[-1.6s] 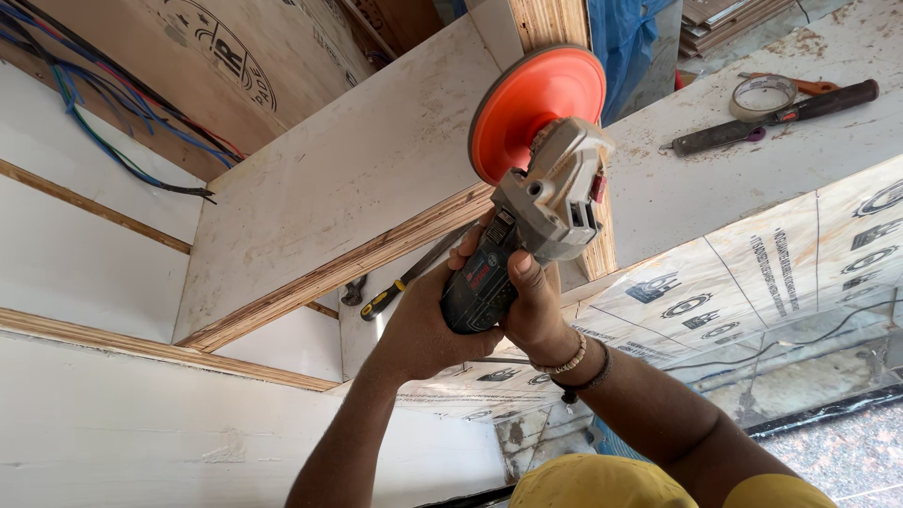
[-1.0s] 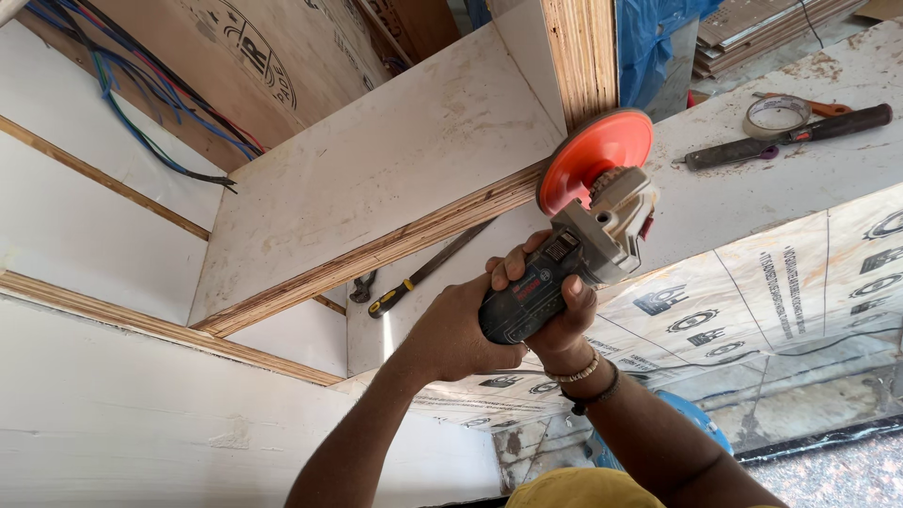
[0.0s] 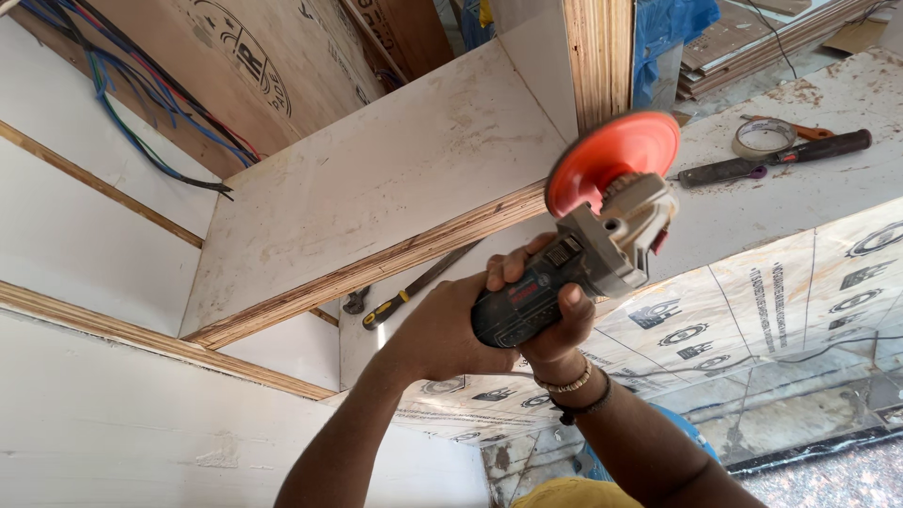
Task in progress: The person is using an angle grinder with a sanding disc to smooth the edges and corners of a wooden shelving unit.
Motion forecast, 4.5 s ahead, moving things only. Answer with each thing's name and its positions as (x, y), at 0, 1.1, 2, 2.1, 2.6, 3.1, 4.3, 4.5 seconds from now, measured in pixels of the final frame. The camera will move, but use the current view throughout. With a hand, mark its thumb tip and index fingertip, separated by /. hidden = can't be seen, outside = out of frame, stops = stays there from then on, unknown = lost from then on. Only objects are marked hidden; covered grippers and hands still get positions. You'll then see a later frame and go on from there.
angle grinder with orange sanding disc: (595, 240) (567, 136) (586, 226) (596, 213) (576, 162) (553, 114) (583, 35) (587, 17)
left hand: (509, 364)/(504, 313) (503, 292)/(489, 246) (508, 343)/(497, 293) (510, 337)/(501, 286) (503, 311)/(493, 255) (500, 282)/(485, 234) (504, 243)/(490, 186) (506, 234)/(487, 175)
right hand: (569, 292)/(533, 243) (534, 188)/(498, 154) (565, 270)/(529, 232) (571, 259)/(532, 220) (549, 212)/(509, 177) (523, 183)/(486, 148) (553, 87)/(503, 71) (550, 73)/(501, 57)

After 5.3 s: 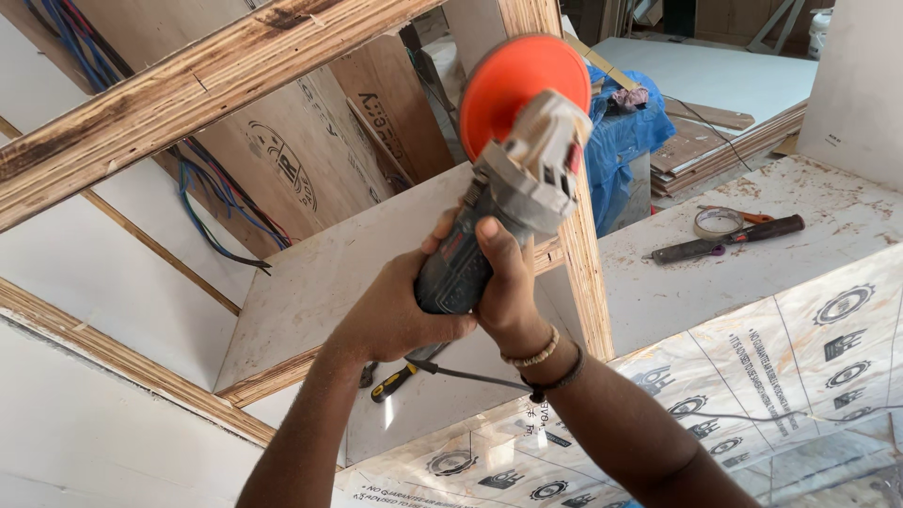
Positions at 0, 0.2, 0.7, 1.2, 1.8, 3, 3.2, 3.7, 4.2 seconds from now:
angle grinder with orange sanding disc: (515, 181) (537, 195) (523, 110) (486, 87) (518, 114) (468, 63) (499, 97) (477, 64) (543, 181)
left hand: (471, 322)/(465, 288) (482, 326)/(471, 285) (482, 273)/(470, 232) (468, 263)/(464, 218) (468, 275)/(460, 229) (436, 238)/(439, 207) (447, 271)/(446, 222) (452, 245)/(452, 216) (488, 313)/(485, 277)
right hand: (490, 224)/(461, 204) (518, 224)/(486, 208) (503, 142)/(463, 150) (469, 131)/(438, 130) (494, 146)/(461, 142) (437, 95)/(409, 110) (470, 140)/(435, 142) (446, 104)/(419, 125) (523, 209)/(492, 195)

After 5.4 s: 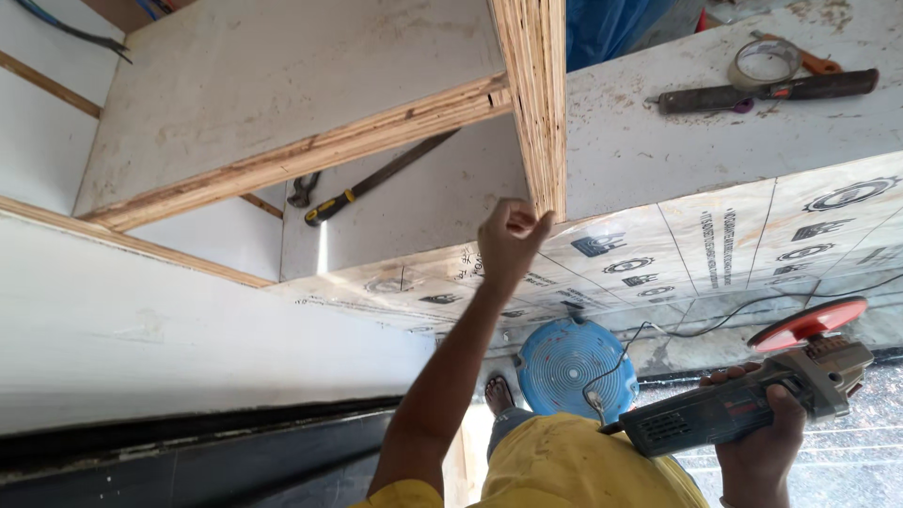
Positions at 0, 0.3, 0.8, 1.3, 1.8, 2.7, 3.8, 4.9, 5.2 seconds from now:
angle grinder with orange sanding disc: (783, 384) (814, 393) (840, 383) (826, 361) (795, 356) (616, 312) (539, 255) (423, 212) (385, 220)
left hand: (552, 214)/(534, 208) (544, 222)/(523, 204) (534, 218)/(521, 205) (537, 218)/(526, 200) (537, 222)/(531, 206) (585, 416)/(580, 357) (537, 361)/(520, 312) (419, 307)/(410, 227) (410, 309)/(393, 242)
right hand: (775, 397)/(750, 379) (812, 403)/(782, 384) (844, 394)/(808, 374) (829, 370)/(792, 352) (798, 366)/(764, 349) (592, 347)/(609, 307) (508, 310)/(518, 266) (371, 267)/(391, 224) (349, 281)/(361, 240)

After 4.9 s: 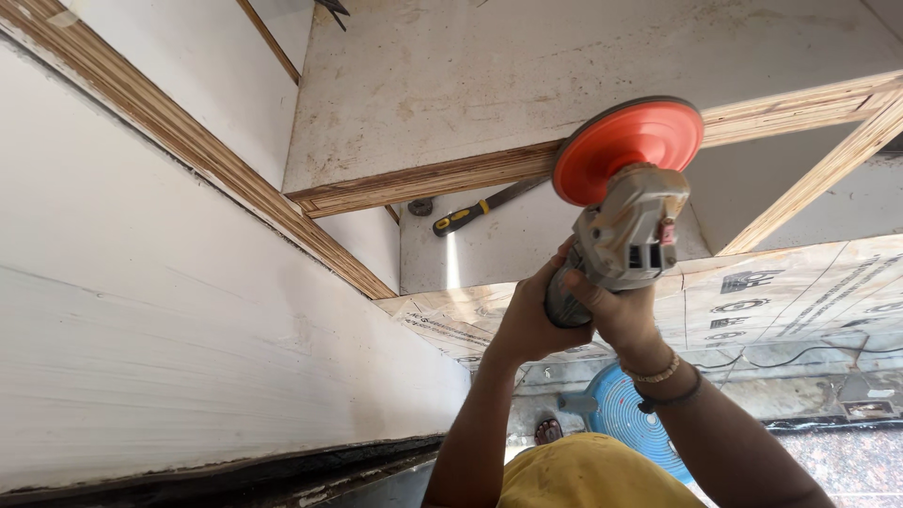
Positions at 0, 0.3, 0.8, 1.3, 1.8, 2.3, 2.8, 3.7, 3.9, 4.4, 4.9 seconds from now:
angle grinder with orange sanding disc: (621, 226) (559, 233) (634, 248) (635, 223) (544, 212) (500, 239) (612, 207) (468, 231) (456, 240) (501, 223) (431, 229)
left hand: (594, 331)/(579, 243) (575, 333)/(549, 258) (611, 351)/(582, 267) (597, 329)/(577, 271) (549, 312)/(521, 232) (554, 328)/(538, 284) (580, 321)/(564, 232) (525, 321)/(506, 278) (518, 322)/(497, 276) (526, 327)/(507, 275) (501, 318)/(476, 266)
right hand: (568, 281)/(582, 236) (519, 295)/(529, 252) (577, 310)/(594, 252) (590, 282)/(595, 238) (512, 276)/(515, 223) (486, 308)/(488, 273) (566, 272)/(569, 221) (448, 303)/(455, 275) (440, 308)/(446, 268) (466, 295)/(472, 258) (417, 301)/(424, 268)

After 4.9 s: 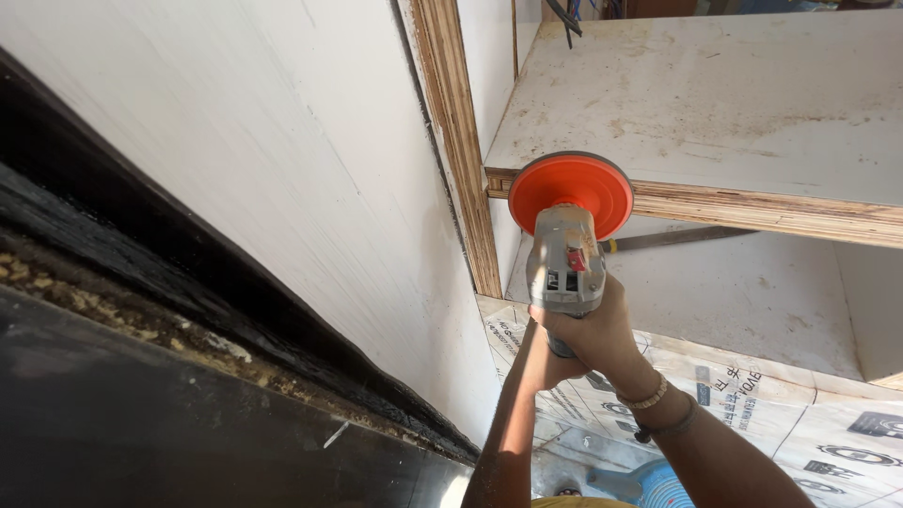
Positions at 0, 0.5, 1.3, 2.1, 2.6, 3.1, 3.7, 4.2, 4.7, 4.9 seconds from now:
angle grinder with orange sanding disc: (566, 251) (526, 248) (525, 242) (539, 248) (530, 269) (519, 252) (633, 272) (761, 320) (806, 320) (853, 359)
left hand: (601, 361)/(592, 303) (546, 290)/(572, 282) (609, 343)/(583, 285) (635, 358)/(607, 290) (632, 370)/(608, 315) (628, 357)/(602, 295) (671, 396)/(665, 343) (720, 435)/(712, 338) (749, 438)/(740, 352) (781, 468)/(761, 390)
right hand: (536, 312)/(550, 285) (503, 314)/(527, 272) (508, 306)/(534, 265) (533, 318)/(549, 271) (527, 329)/(553, 289) (516, 317)/(548, 273) (611, 343)/(625, 301) (708, 384)/(723, 327) (759, 384)/(766, 322) (806, 415)/(795, 358)

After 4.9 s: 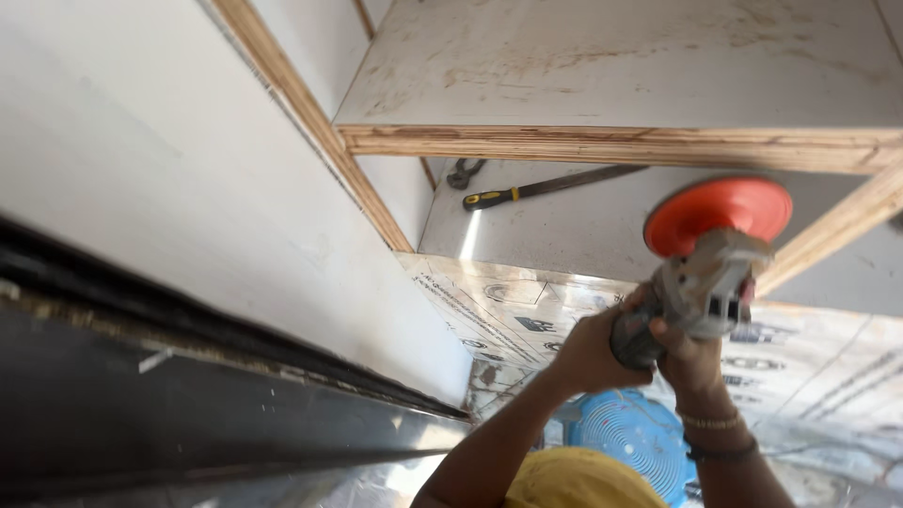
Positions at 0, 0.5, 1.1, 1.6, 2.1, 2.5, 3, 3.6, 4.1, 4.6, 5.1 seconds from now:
angle grinder with orange sanding disc: (705, 275) (526, 283) (453, 222) (478, 210) (540, 215) (597, 228) (702, 238) (610, 239) (784, 269) (527, 244) (426, 211)
left hand: (651, 376)/(643, 313) (644, 340)/(629, 307) (581, 280)/(577, 241) (627, 280)/(611, 260) (666, 307)/(649, 277) (709, 340)/(688, 303) (748, 379)/(734, 338) (714, 346)/(696, 310) (782, 405)/(759, 338) (623, 326)/(595, 273) (539, 285)/(517, 238)
right hand: (657, 326)/(660, 279) (522, 349)/(538, 279) (460, 283)/(498, 231) (471, 278)/(522, 237) (526, 287)/(574, 244) (587, 304)/(627, 245) (664, 316)/(685, 269) (592, 309)/(620, 257) (722, 337)/(739, 299) (516, 316)/(537, 243) (419, 275)/(459, 225)

